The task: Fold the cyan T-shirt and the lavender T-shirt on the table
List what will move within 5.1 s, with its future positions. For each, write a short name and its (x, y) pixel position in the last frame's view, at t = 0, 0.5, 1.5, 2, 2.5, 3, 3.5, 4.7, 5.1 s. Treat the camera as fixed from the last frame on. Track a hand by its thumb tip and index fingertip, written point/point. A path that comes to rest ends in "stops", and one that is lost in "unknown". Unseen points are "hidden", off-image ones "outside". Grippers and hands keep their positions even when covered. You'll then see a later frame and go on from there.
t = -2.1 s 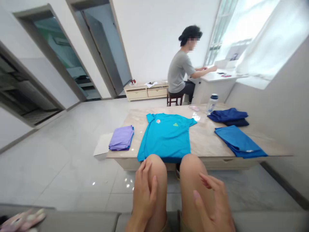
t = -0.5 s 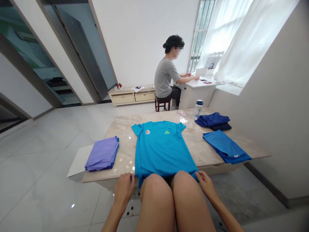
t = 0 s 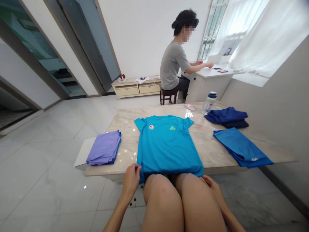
cyan T-shirt: (167, 146) (164, 149) (164, 147) (164, 146) (166, 155) (163, 153) (164, 153) (165, 152) (169, 153)
left hand: (139, 166)/(139, 169) (130, 178)/(131, 175) (150, 139)/(148, 133) (149, 153)/(146, 147) (155, 165)/(154, 163) (141, 145)/(144, 141) (140, 149)/(140, 146) (131, 140)/(130, 133) (156, 135)/(155, 130)
right hand: (199, 178)/(198, 178) (207, 182)/(205, 179) (178, 140)/(180, 133) (181, 152)/(183, 143) unknown

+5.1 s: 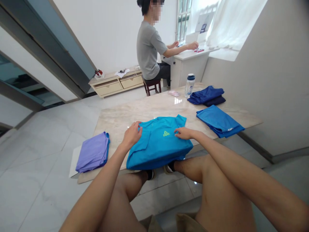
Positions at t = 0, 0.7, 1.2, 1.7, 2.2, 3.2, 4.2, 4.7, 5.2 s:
cyan T-shirt: (158, 142) (156, 143) (156, 144) (157, 142) (158, 142) (153, 144) (156, 143) (157, 144) (151, 127)
left hand: (141, 128)/(141, 123) (146, 145)/(141, 135) (146, 144)/(142, 134) (146, 145)/(142, 135) (146, 146)/(142, 135) (145, 146)/(142, 136) (134, 136)/(132, 130) (137, 134)/(135, 133) (122, 102)/(118, 98)
right hand: (175, 135)/(173, 133) (180, 123)/(183, 120) (189, 123)/(190, 124) (191, 126)/(194, 129) (192, 124)/(193, 127) (166, 138)/(165, 135) (165, 124)/(164, 117) (169, 128)/(169, 125) (155, 90)/(157, 91)

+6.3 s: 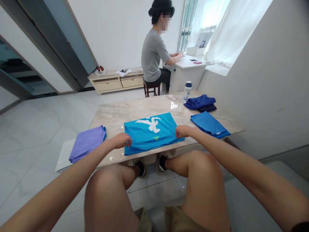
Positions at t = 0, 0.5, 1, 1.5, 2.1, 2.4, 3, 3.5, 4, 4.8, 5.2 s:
cyan T-shirt: (151, 133) (150, 131) (146, 135) (146, 136) (142, 140) (136, 137) (140, 140) (136, 140) (134, 139) (133, 144) (132, 148)
left hand: (128, 146)/(129, 146) (158, 140)/(158, 139) (180, 136)/(173, 134) (172, 140)/(171, 138) (163, 144)/(164, 148) (146, 139)/(146, 142) (128, 145)/(129, 150) (121, 145)/(122, 150) (115, 145)/(115, 149) (113, 148)/(113, 152) (113, 157)/(113, 158)
right hand: (179, 138)/(177, 138) (174, 130)/(178, 128) (173, 133)/(177, 135) (176, 126)/(173, 134) (168, 121)/(169, 124) (156, 115)/(157, 119) (137, 120)/(141, 123) (130, 121)/(133, 125) (147, 124)/(147, 122) (148, 127)/(151, 129) (151, 124)/(152, 125)

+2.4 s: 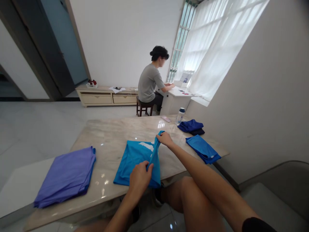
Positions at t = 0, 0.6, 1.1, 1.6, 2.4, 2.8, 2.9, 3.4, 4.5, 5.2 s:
cyan T-shirt: (138, 162) (141, 166) (136, 166) (133, 164) (132, 171) (130, 177) (130, 176) (130, 176) (134, 164) (136, 177)
left hand: (151, 165)/(150, 168) (126, 172)/(126, 179) (118, 173)/(117, 180) (110, 173)/(108, 179) (106, 177)/(104, 183) (105, 191)/(103, 193) (107, 187)/(103, 189) (119, 172)/(115, 175) (111, 159)/(102, 166) (108, 169)/(108, 173)
right hand: (158, 137)/(159, 141) (137, 142)/(140, 145) (129, 143)/(132, 146) (147, 146)/(146, 143) (147, 149)/(150, 152) (151, 147)/(152, 148) (151, 153)/(152, 155) (141, 169)/(146, 171) (145, 138)/(149, 141) (143, 164)/(149, 163)

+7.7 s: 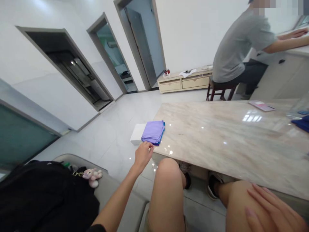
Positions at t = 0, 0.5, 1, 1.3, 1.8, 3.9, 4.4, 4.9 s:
lavender T-shirt: (153, 131) (154, 128) (154, 131) (154, 132) (149, 125) outside (220, 114) (195, 128)
left hand: (151, 147)/(154, 148) (157, 137)/(155, 136) (154, 135)/(154, 136) (146, 129)/(148, 131) (129, 98)/(132, 101) (244, 148)/(224, 157) (213, 148)/(211, 155) (175, 137)/(174, 133)

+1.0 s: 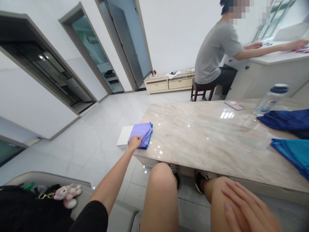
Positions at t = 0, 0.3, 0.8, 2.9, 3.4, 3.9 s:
lavender T-shirt: (141, 134) (141, 134) (136, 129) (296, 162) (202, 114) (181, 128)
left hand: (141, 138)/(142, 140) (133, 132)/(134, 134) (111, 99)/(114, 103) (226, 149)/(208, 159) (198, 148)/(197, 155) (163, 139)/(162, 134)
right hand: (228, 206)/(221, 188) (235, 211)/(229, 191) (225, 207)/(217, 188) unknown

